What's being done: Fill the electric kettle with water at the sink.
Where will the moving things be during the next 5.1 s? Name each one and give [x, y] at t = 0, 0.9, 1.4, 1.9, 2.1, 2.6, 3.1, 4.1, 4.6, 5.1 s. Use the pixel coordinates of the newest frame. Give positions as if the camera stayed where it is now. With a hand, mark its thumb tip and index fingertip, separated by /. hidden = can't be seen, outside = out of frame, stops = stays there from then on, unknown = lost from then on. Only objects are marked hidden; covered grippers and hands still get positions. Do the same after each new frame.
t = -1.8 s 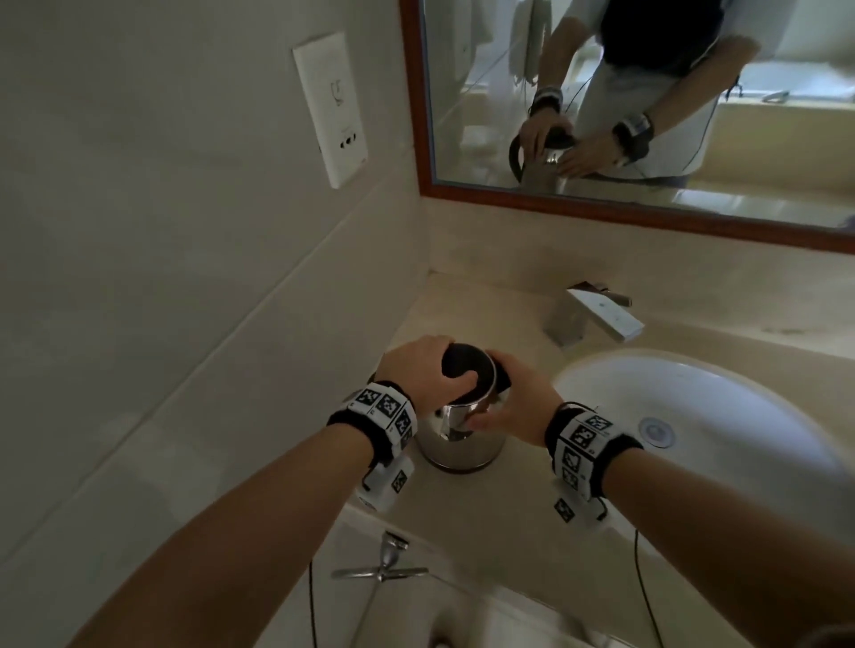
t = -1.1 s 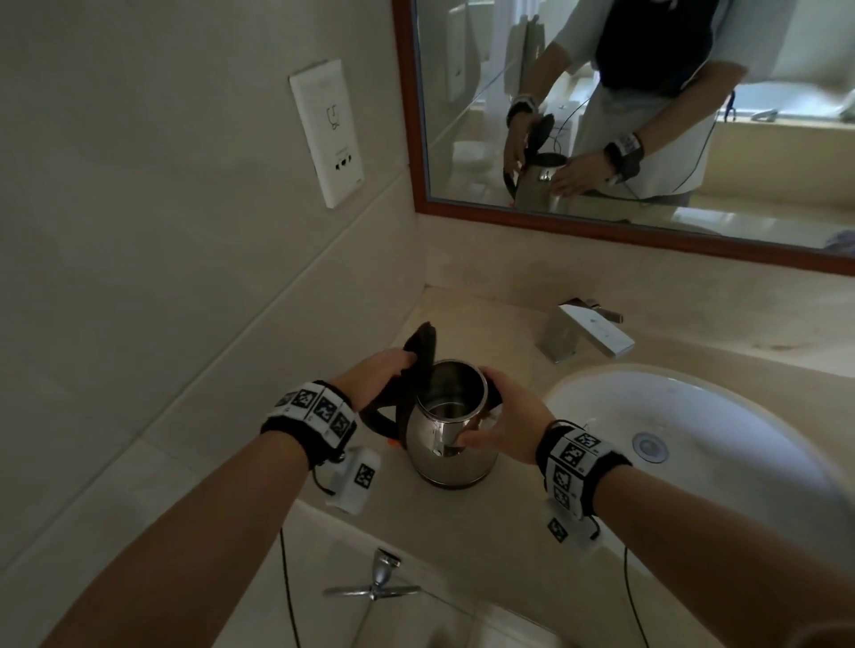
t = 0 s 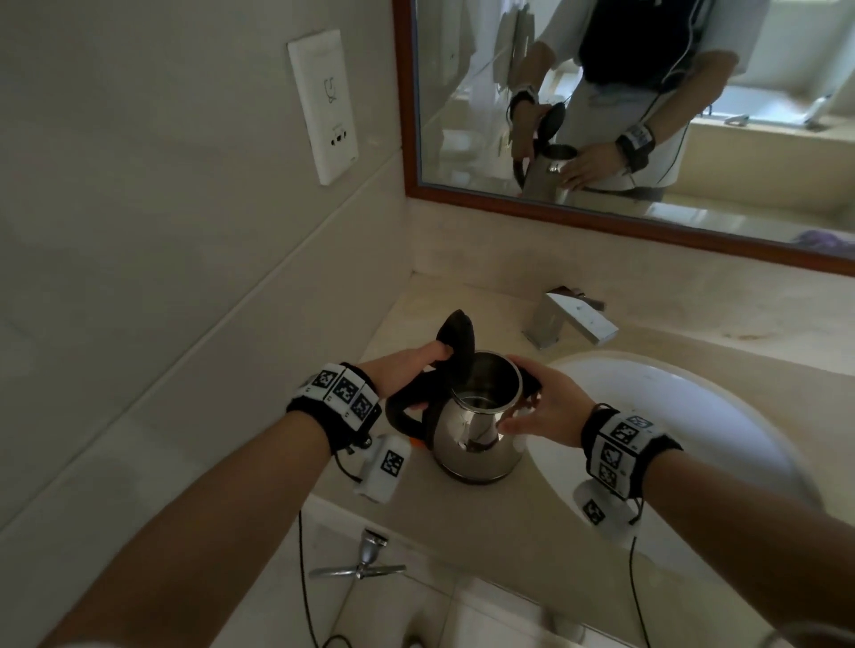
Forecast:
steel electric kettle with black lid: [474, 422] [644, 407] [614, 402] stops
left hand: [450, 349]/[448, 389] [596, 356]/[594, 380] [573, 360]/[580, 386] [561, 359]/[574, 380] [563, 357]/[573, 383] [571, 350]/[565, 377] stops
right hand: [497, 429]/[499, 359] [655, 409]/[621, 356] [626, 401]/[594, 359] [604, 305]/[597, 302] [605, 310]/[595, 301] [605, 306]/[598, 302] [608, 305]/[598, 302] [609, 307]/[600, 301] [609, 306]/[601, 300] [603, 303]/[600, 304]

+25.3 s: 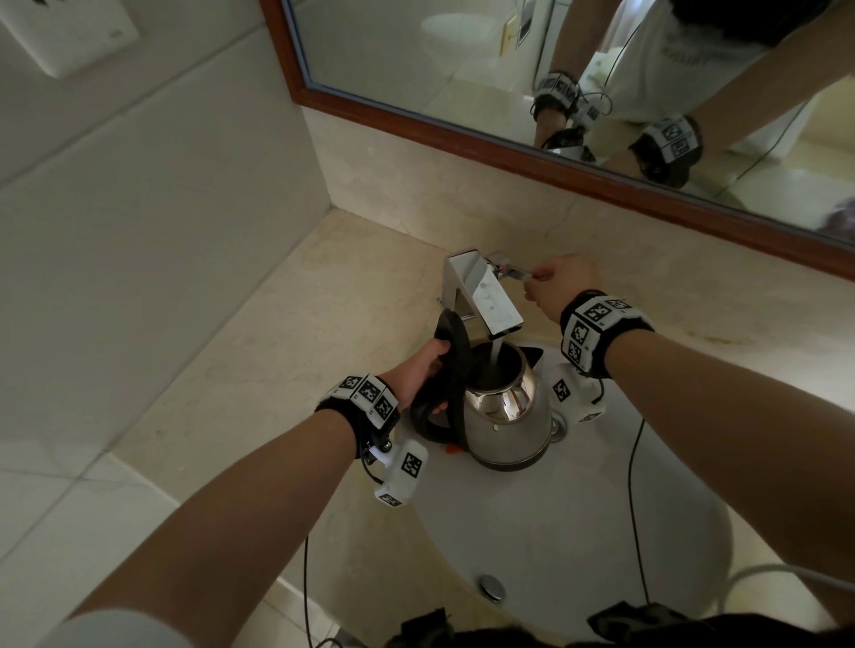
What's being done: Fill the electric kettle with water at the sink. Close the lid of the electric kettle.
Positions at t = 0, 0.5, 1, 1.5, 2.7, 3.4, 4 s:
steel electric kettle with black lid: [502, 408] [499, 409] [500, 424] [510, 445] [515, 444] [529, 451] [734, 590]
left hand: [450, 344]/[460, 383] [450, 345]/[461, 384] [459, 366]/[467, 394] [492, 397]/[489, 419] [501, 396]/[488, 424] [483, 444]/[501, 410] [652, 542]/[727, 533]
right hand: [528, 278]/[525, 280] [522, 283]/[519, 293] [516, 344]/[516, 386] [509, 389]/[522, 402] [542, 409]/[552, 397] [574, 419]/[572, 422] outside/[837, 531]

